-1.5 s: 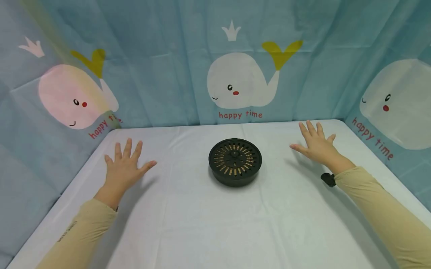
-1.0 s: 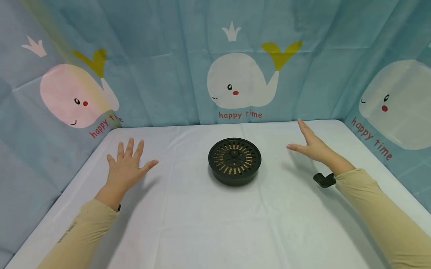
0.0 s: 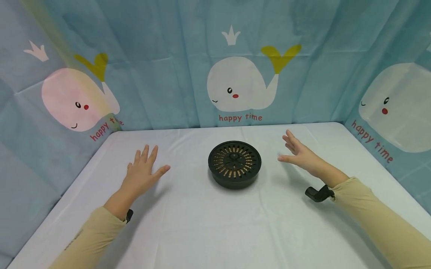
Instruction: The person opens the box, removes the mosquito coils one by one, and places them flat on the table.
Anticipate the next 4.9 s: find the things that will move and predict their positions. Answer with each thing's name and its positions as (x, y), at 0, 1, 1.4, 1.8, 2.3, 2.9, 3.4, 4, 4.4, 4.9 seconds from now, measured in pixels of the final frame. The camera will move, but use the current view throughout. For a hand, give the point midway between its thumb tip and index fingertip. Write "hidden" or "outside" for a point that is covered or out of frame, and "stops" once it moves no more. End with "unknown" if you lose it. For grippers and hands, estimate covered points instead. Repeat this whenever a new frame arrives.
left hand: (157, 157) (172, 158) (177, 158) unknown
right hand: (281, 143) (261, 156) (256, 164) (253, 165) (248, 166) unknown

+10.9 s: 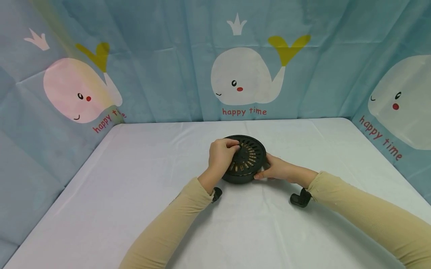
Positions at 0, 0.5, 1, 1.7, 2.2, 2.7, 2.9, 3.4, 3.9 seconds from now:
black slotted round lid: (240, 154) (233, 152) (220, 151) (204, 154) (196, 157) (187, 161) (183, 163) (179, 166) (179, 168)
left hand: (236, 144) (227, 141) (212, 141) (196, 144) (187, 147) (177, 153) (174, 154) (170, 157) (171, 160)

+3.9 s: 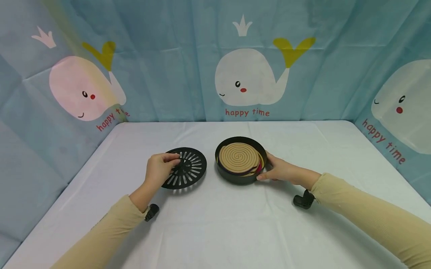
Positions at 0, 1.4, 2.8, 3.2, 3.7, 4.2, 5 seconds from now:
left hand: (174, 159) (173, 163) (218, 155) (219, 157) unknown
right hand: (254, 162) (254, 163) (257, 142) (255, 143) (254, 142) (254, 141) (250, 142)

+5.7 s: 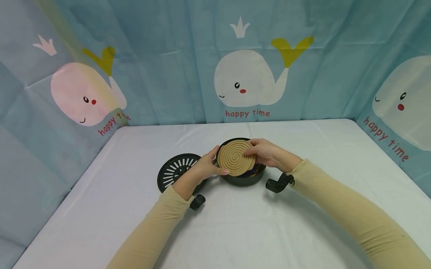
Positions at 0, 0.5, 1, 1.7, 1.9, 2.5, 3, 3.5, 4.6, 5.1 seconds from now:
tan mosquito coil: (236, 158) (243, 153) (265, 138) (280, 131) (279, 134) (274, 137) stops
right hand: (238, 150) (248, 144) (271, 130) (287, 127) (286, 131) (281, 132) (292, 131) unknown

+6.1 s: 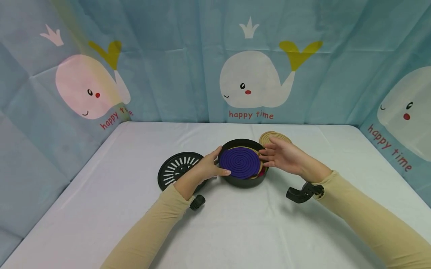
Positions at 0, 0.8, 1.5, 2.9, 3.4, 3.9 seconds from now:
purple mosquito coil: (240, 162) (239, 160) (238, 159) (275, 146) (295, 137) (309, 134)
right hand: (264, 141) (252, 145) (243, 155) (284, 144) (303, 136) (318, 134)

